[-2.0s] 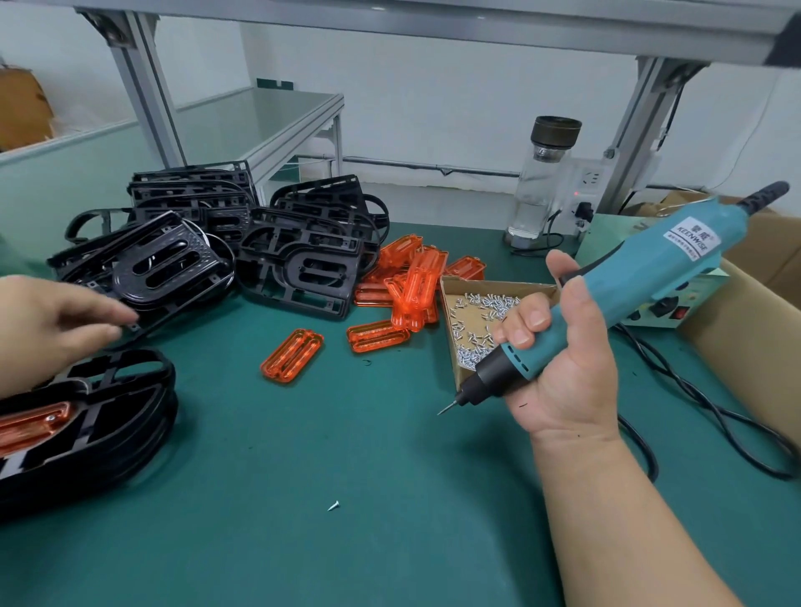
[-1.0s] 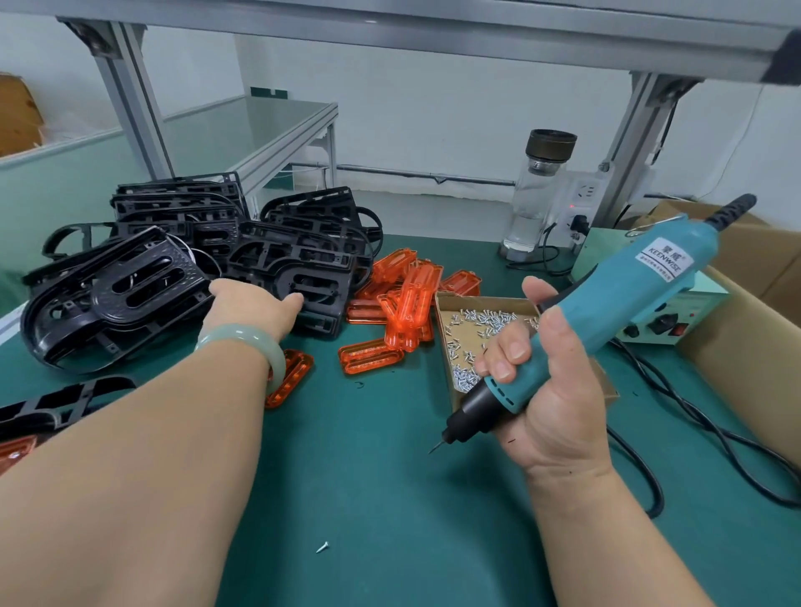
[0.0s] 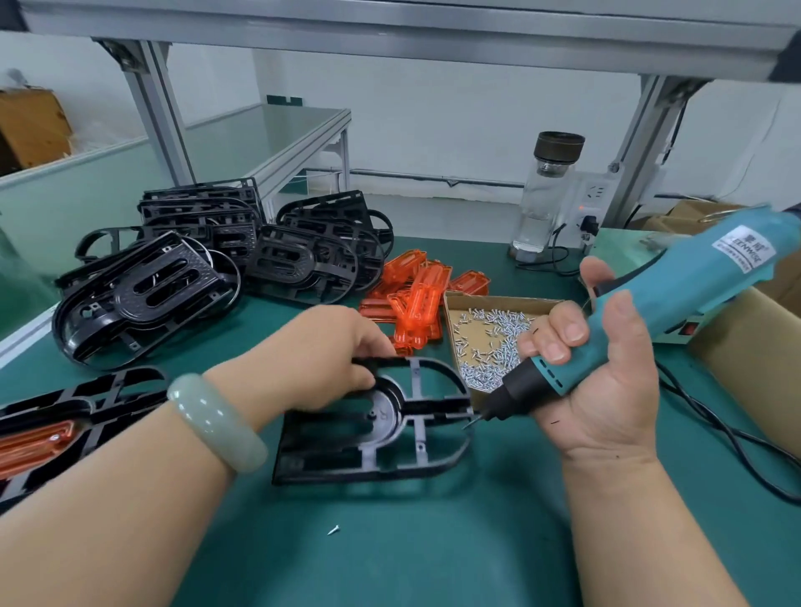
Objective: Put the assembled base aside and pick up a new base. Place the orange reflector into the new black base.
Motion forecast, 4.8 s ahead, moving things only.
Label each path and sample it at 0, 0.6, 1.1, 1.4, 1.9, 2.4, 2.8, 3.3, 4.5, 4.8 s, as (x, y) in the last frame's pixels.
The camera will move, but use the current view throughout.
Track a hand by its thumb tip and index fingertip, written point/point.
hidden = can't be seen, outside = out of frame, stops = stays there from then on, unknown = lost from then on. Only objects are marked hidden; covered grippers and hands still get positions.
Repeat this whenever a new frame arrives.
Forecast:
teal electric screwdriver: (645, 307) (639, 302) (626, 298) (622, 300) (625, 302) (631, 301) (629, 303) (633, 302) (635, 298) (640, 297)
black plastic base: (373, 422) (418, 464) stops
orange reflector: hidden hidden hidden (380, 314) (411, 351) (381, 420) (383, 452) (381, 452) (403, 461) (403, 461)
left hand: (374, 374)/(397, 355) (414, 381)/(420, 369) (418, 330)/(392, 325) (374, 328)/(377, 310) (396, 379)/(394, 337) (368, 402)/(366, 395) (381, 434)/(361, 424) (371, 433)/(350, 440) (493, 346)/(485, 356) (482, 353)/(483, 350)
right hand: (620, 297)/(574, 262) (611, 301)/(565, 266) (592, 301)/(548, 269) (589, 301)/(543, 270) (593, 303)/(547, 269) (604, 302)/(557, 267) (601, 301)/(555, 269) (605, 301)/(556, 271) (583, 297)/(564, 274) (599, 293)/(558, 267)

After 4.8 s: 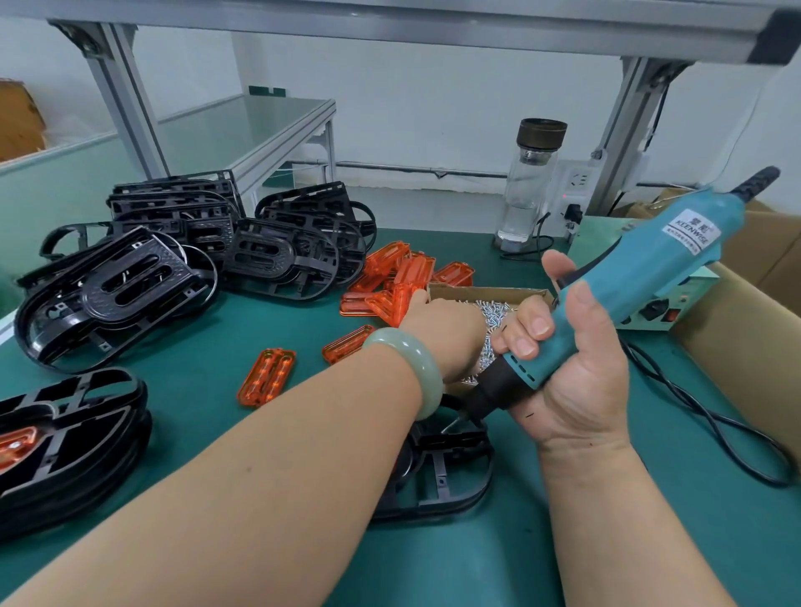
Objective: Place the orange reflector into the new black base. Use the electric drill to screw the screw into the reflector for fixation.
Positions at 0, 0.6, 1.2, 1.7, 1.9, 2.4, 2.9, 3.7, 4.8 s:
teal electric screwdriver: (616, 284) (616, 287) (612, 321) (607, 333) (605, 334) (606, 333) (606, 321) (552, 287) (490, 265)
orange reflector: (370, 460) (370, 460) (370, 460) (370, 460) (370, 460) (370, 460) (370, 456) (388, 455) (389, 455)
small silver screw: hidden hidden hidden (421, 382) (423, 381) (427, 382) (422, 404) (412, 438) (407, 443)
left hand: (465, 344)/(466, 342) (463, 306)/(458, 302) (372, 378)/(379, 369) (407, 373)/(424, 391) (409, 374)/(425, 396) (415, 379)/(425, 390) (375, 440)/(384, 432) (391, 438)/(400, 435) (389, 439)/(400, 431)
right hand: (573, 281)/(535, 255) (568, 275)/(540, 257) (582, 284)/(564, 271) (593, 289)/(575, 286) (591, 290)/(571, 289) (588, 288)/(568, 284) (572, 280)/(559, 287) (482, 290)/(480, 279) (397, 319)/(409, 291)

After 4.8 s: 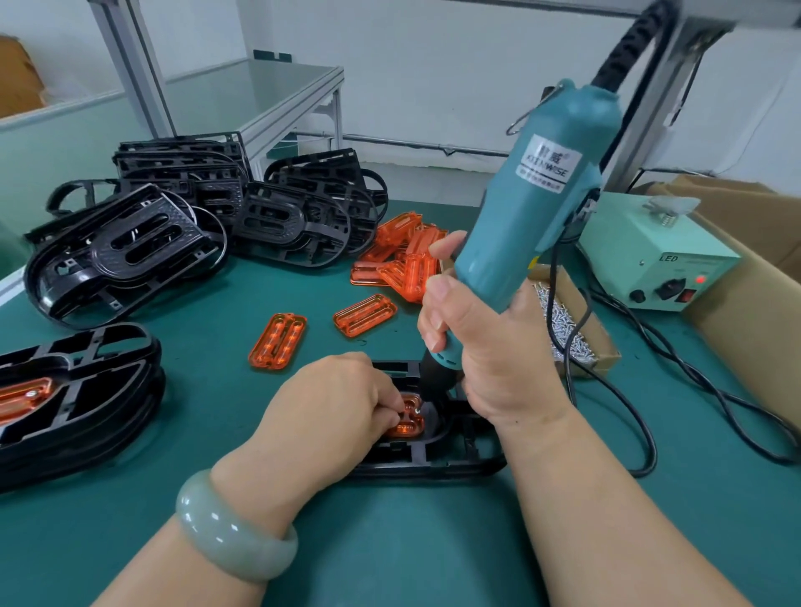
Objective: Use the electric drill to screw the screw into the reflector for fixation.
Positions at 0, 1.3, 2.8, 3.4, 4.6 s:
teal electric screwdriver: (519, 225) (541, 238) (649, 240) (645, 239) (626, 298)
left hand: (401, 404)/(412, 397) (404, 400)/(414, 394) (484, 329)/(487, 329) (489, 290)/(490, 301) (417, 352)/(437, 365)
right hand: (419, 280)/(433, 252) (439, 282)/(431, 243) (574, 246)/(569, 223) (565, 246)/(564, 223) (609, 254)/(593, 252)

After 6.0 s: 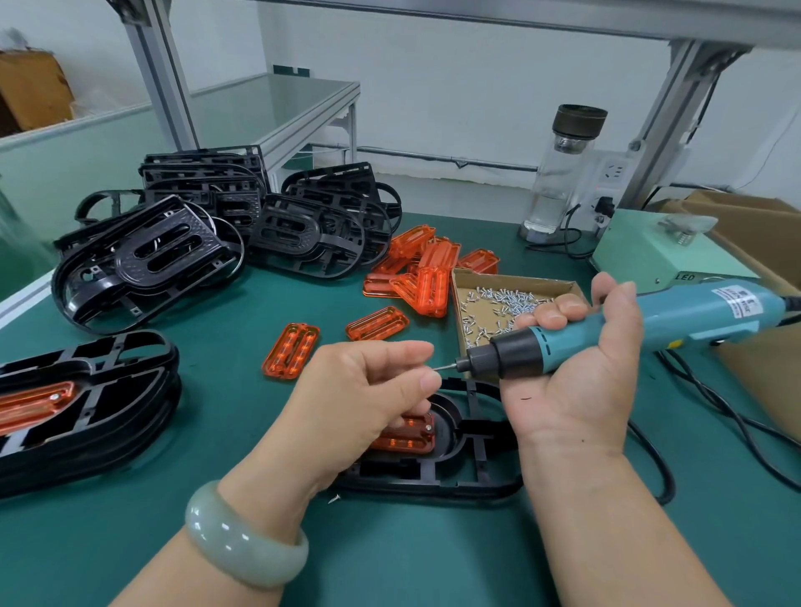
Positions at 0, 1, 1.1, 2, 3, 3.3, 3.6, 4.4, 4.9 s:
teal electric screwdriver: (628, 325) (584, 294) (575, 292) (520, 262) (457, 243) (459, 245) (461, 254) (496, 257) (624, 264)
orange reflector: (403, 434) (419, 439) stops
small silver screw: (439, 368) (398, 419) (391, 423) (388, 431) (385, 434) (386, 435) (386, 436) (386, 435) hidden
left hand: (435, 373)/(436, 352) (395, 458)/(396, 411) (396, 456)/(397, 411) (396, 453)/(397, 415) (403, 453)/(408, 432) (403, 453)/(408, 434) (399, 450)/(382, 445) (400, 452)/(392, 423) (402, 413)/(401, 387)
right hand: (613, 270)/(600, 294) (524, 279)/(523, 263) (512, 279)/(512, 265) (443, 281)/(443, 255) (368, 310)/(373, 271) (372, 318)/(378, 284) (371, 324)/(379, 293) (398, 306)/(405, 264) (533, 265)/(536, 241)

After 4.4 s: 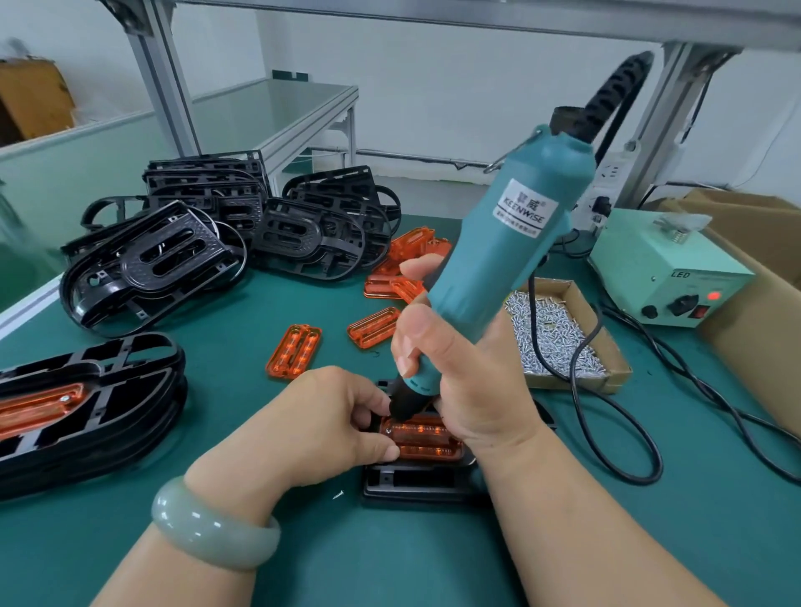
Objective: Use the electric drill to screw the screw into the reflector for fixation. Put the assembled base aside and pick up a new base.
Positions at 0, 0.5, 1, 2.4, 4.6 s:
teal electric screwdriver: (492, 257) (617, 262) (640, 279) (630, 290) (651, 287)
black plastic base: (441, 451) (441, 451) (453, 447) (79, 379) hidden
orange reflector: (421, 438) (422, 437) (422, 439) (39, 389) hidden
black plastic base: (151, 267) (151, 267) (151, 267) (151, 267) (338, 240)
small silver screw: (456, 432) (456, 432) (458, 433) (78, 370) hidden
left hand: (402, 448)/(394, 421) (404, 411)/(402, 385) (458, 390)/(461, 368) (71, 341)/(101, 325) (299, 201)/(334, 175)
right hand: (399, 305)/(405, 264) (529, 264)/(531, 240) (584, 261)/(581, 244) (587, 265)/(578, 250) (610, 260)/(598, 245)

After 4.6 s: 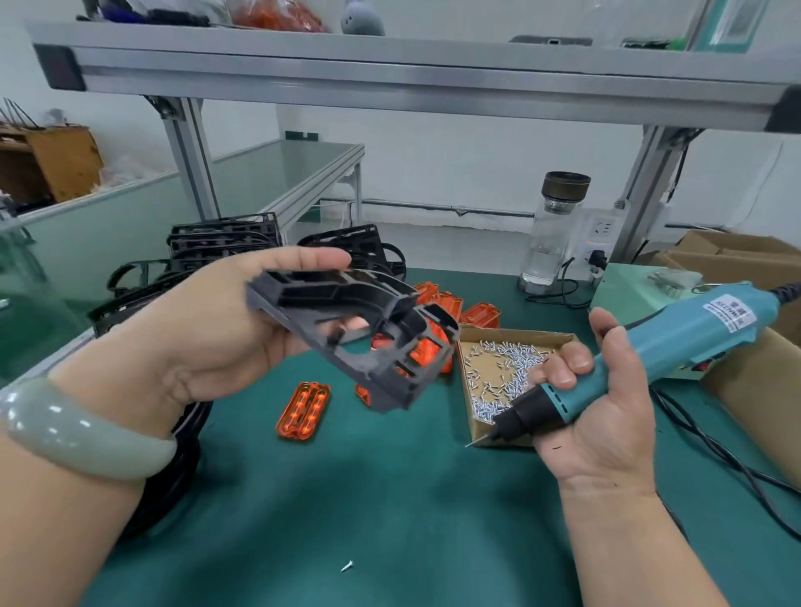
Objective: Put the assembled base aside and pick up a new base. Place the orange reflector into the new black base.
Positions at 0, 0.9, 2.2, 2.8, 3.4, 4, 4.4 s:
black plastic base: (353, 328) (404, 454) (427, 491) stops
orange reflector: (365, 394) hidden (397, 367) (408, 382) (393, 413) (394, 469) (393, 477)
left hand: (315, 281)/(348, 259) (380, 393)/(426, 382) (397, 375)/(395, 362) (412, 393)/(409, 361) (386, 420)/(385, 387) (394, 468)/(380, 445) (393, 468)/(384, 442)

